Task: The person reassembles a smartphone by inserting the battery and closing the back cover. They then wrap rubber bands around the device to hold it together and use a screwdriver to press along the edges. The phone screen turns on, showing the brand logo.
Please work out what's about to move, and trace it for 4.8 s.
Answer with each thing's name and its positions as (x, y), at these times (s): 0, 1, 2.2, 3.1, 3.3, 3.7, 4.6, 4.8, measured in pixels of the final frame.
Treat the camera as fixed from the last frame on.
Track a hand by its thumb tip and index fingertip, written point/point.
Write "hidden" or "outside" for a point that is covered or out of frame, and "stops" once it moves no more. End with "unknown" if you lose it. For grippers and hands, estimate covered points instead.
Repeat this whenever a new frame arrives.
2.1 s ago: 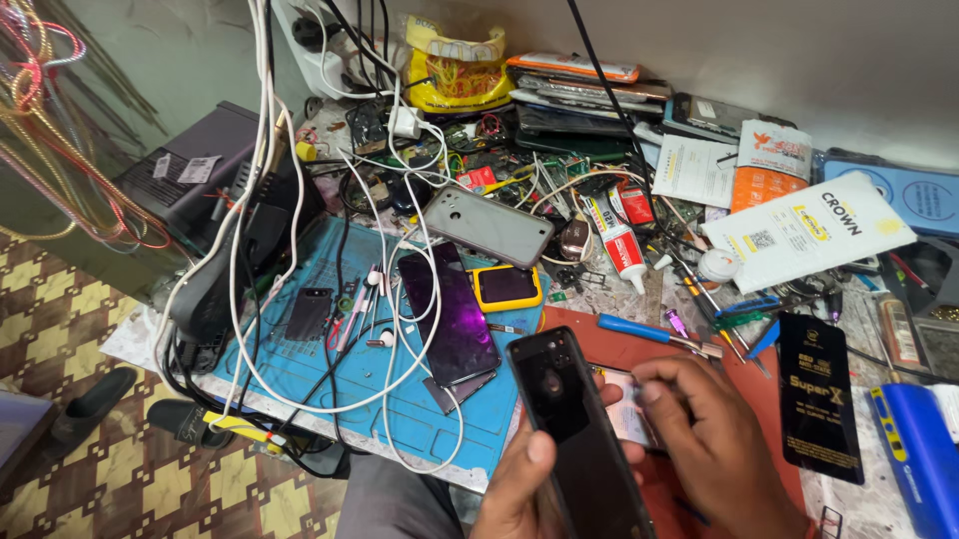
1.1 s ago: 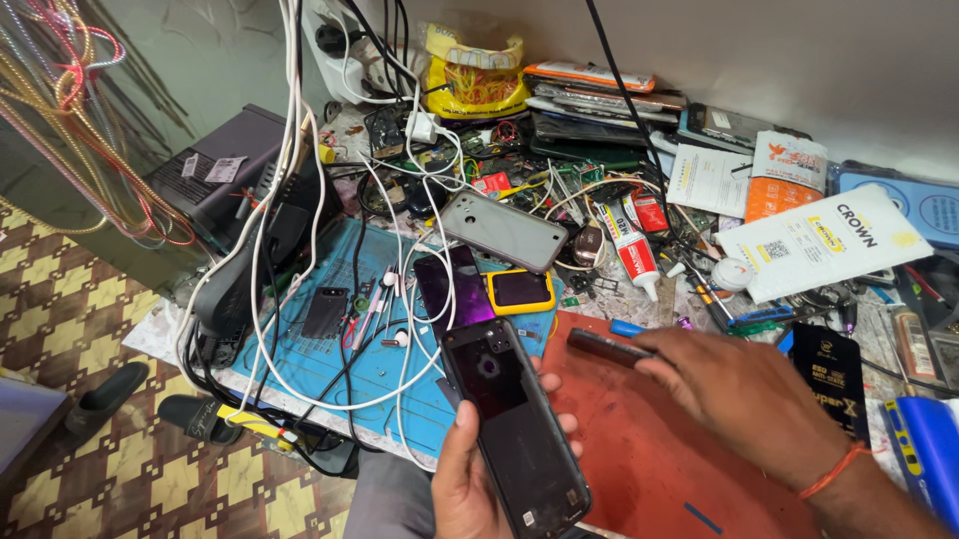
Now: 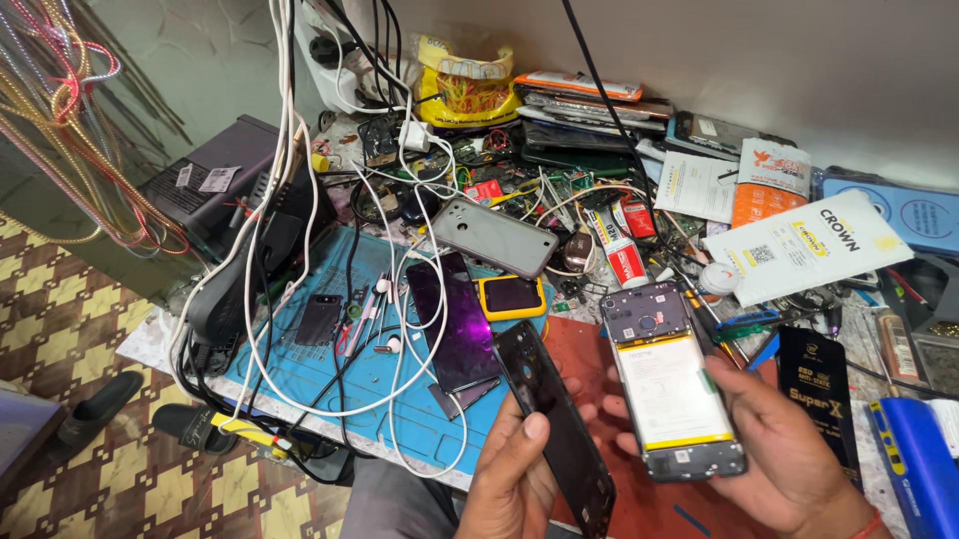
black phone back cover: (554, 427) (582, 420) (597, 426) (598, 438) (605, 443) (613, 450) stops
smartphone body with screen and battery: (670, 382) (659, 385) (655, 388) (640, 411) (621, 368) stops
left hand: (536, 416)/(549, 372) (572, 399)/(581, 364) (615, 436)/(580, 360) (608, 466)/(580, 377) (626, 481)/(587, 375) (640, 495)/(596, 380) (656, 509)/(609, 382) (638, 495)/(594, 383)
right hand: (718, 361)/(641, 350) (700, 383)/(669, 358) (685, 400)/(671, 357) (616, 424)/(638, 370) (617, 401)/(599, 381) (606, 409)/(588, 409) (612, 407)/(606, 421) (622, 401)/(601, 411)

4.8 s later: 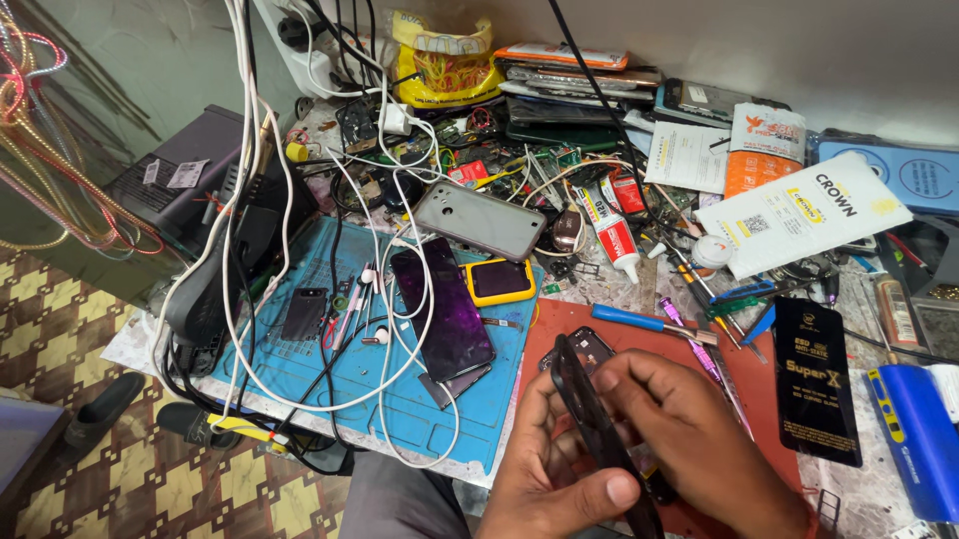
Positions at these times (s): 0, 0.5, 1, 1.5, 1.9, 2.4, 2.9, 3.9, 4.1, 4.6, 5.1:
left hand: (625, 481)/(581, 366) (616, 478)/(584, 365) (618, 472)/(586, 368) (621, 478)/(574, 362) (625, 483)/(576, 361) (625, 481)/(575, 362) (605, 474)/(561, 359) (620, 485)/(568, 360) (613, 484)/(572, 364) (614, 483)/(568, 364) (603, 466)/(552, 355)
right hand: (611, 384)/(590, 395) (603, 381)/(589, 386) (603, 408)/(599, 374) (614, 419)/(597, 422) (608, 418)/(594, 424) (604, 421)/(608, 425) (601, 413)/(584, 413) (598, 411)/(587, 415) (612, 398)/(588, 406) (592, 404)/(580, 413) (591, 403)/(581, 408)

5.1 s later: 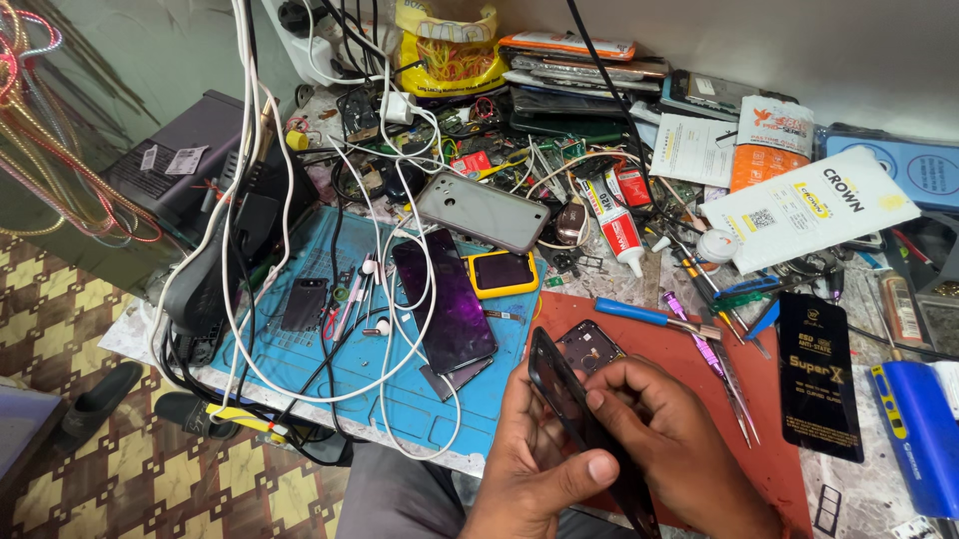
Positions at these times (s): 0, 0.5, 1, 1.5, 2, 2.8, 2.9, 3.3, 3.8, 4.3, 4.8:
black phone back cover: (592, 430) (592, 429) (546, 420) (548, 421) (572, 409) (603, 386) (606, 386) (588, 366) (583, 360) (581, 369) (577, 381)
smartphone body with screen and battery: (590, 352) (590, 352) (620, 399) (626, 415) (674, 377) (647, 351) (638, 351) (606, 354) (589, 354) (589, 365) (582, 378)
left hand: (607, 460)/(555, 347) (606, 464)/(556, 354) (532, 411)/(513, 346) (535, 415)/(512, 346) (563, 396)/(552, 339) (594, 369)/(581, 312) (599, 369)/(585, 316) (600, 371)/(576, 317) (597, 369)/(567, 316) (598, 374)/(563, 314) (595, 375)/(599, 349)
right hand: (593, 396)/(583, 401) (585, 395)/(580, 406) (605, 423)/(653, 353) (625, 382)/(615, 392) (702, 343)/(664, 335) (677, 368)/(672, 322) (665, 370)/(656, 321) (624, 380)/(621, 334) (612, 395)/(595, 347) (592, 434)/(583, 358) (612, 448)/(585, 367)

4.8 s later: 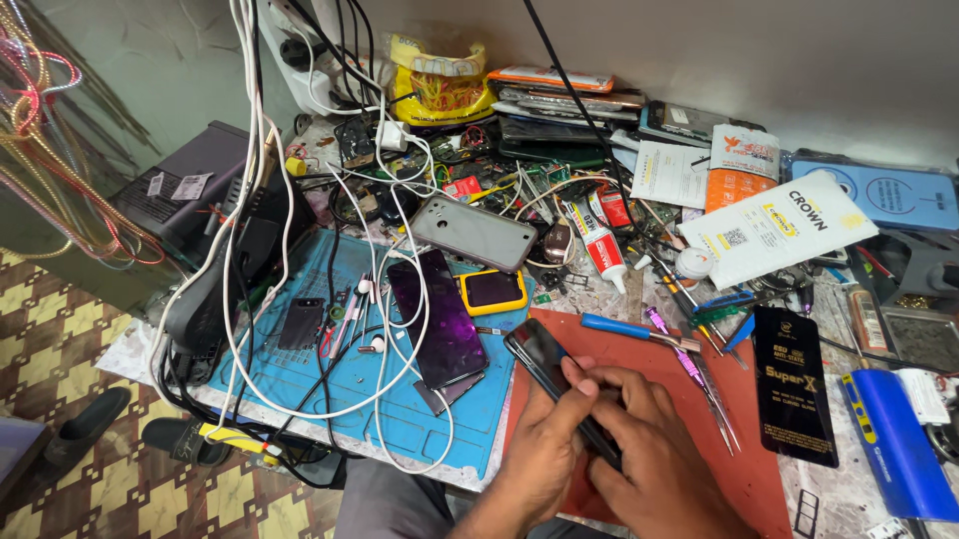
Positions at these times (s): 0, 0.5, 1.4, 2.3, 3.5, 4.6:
black phone back cover: (565, 392) (523, 392) (527, 385) (580, 378) (602, 422) (654, 399)
smartphone body with screen and battery: (568, 388) (526, 389) (528, 382) (580, 374) (602, 417) (654, 395)
left hand: (582, 386)/(585, 361) (518, 382)/(522, 334) (471, 353)/(478, 316) (577, 394)/(573, 373) (582, 428)/(584, 408) (624, 423)/(629, 388)
right hand: (600, 456)/(572, 378) (611, 415)/(587, 427) (587, 446)/(581, 405) (613, 385)/(608, 349) (626, 430)/(630, 408) (671, 419)/(665, 380)

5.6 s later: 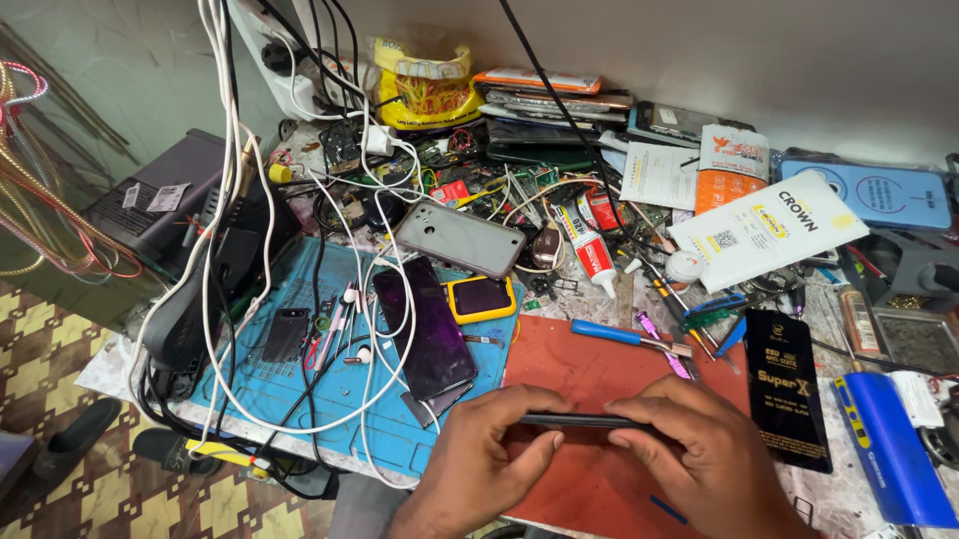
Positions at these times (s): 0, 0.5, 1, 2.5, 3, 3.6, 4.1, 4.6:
black phone back cover: (587, 424) (616, 437) (596, 426) (589, 425) (636, 408) (635, 400) (595, 444) (587, 411)
smartphone body with screen and battery: (587, 419) (616, 434) (596, 423) (589, 420) (636, 404) (635, 397) (597, 441) (587, 410)
left hand: (555, 440)/(556, 414) (572, 450)/(572, 427) (545, 434)/(543, 402) (574, 442)/(568, 410) (612, 437)/(611, 391) (546, 416)/(545, 391) (542, 419)/(549, 394) (555, 359)/(531, 299)
right hand: (621, 442)/(620, 413) (637, 469)/(639, 406) (655, 441)/(656, 414) (614, 443)/(609, 400) (654, 423)/(648, 381) (714, 413)/(718, 376) (602, 490)/(592, 435) (635, 391)/(561, 400)

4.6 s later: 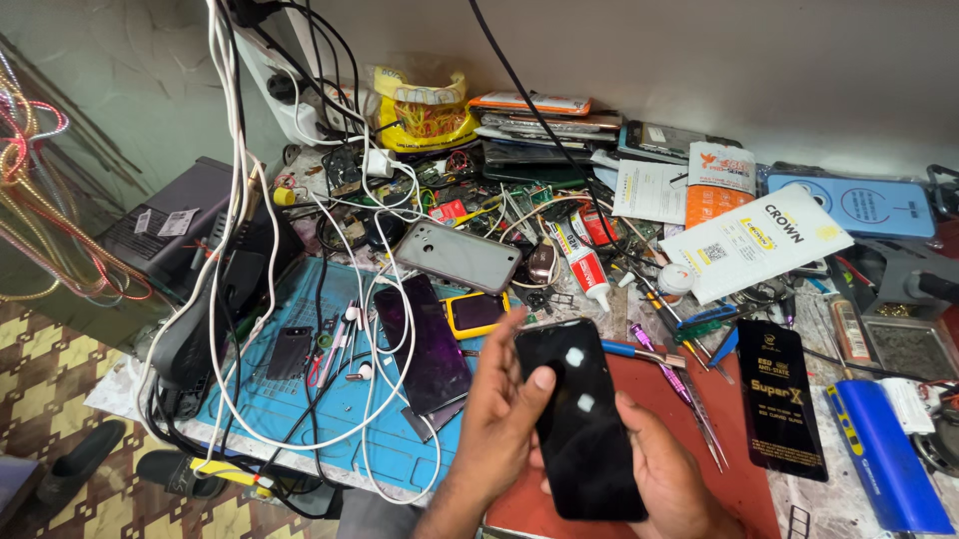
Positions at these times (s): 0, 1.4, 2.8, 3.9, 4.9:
left hand: (546, 370)/(524, 313) (551, 395)/(568, 378) (555, 402)/(569, 378) (556, 404)/(568, 393) (557, 403)/(569, 396)
right hand: (628, 401)/(556, 411) (626, 408)/(559, 404) (628, 429)/(568, 406) stops

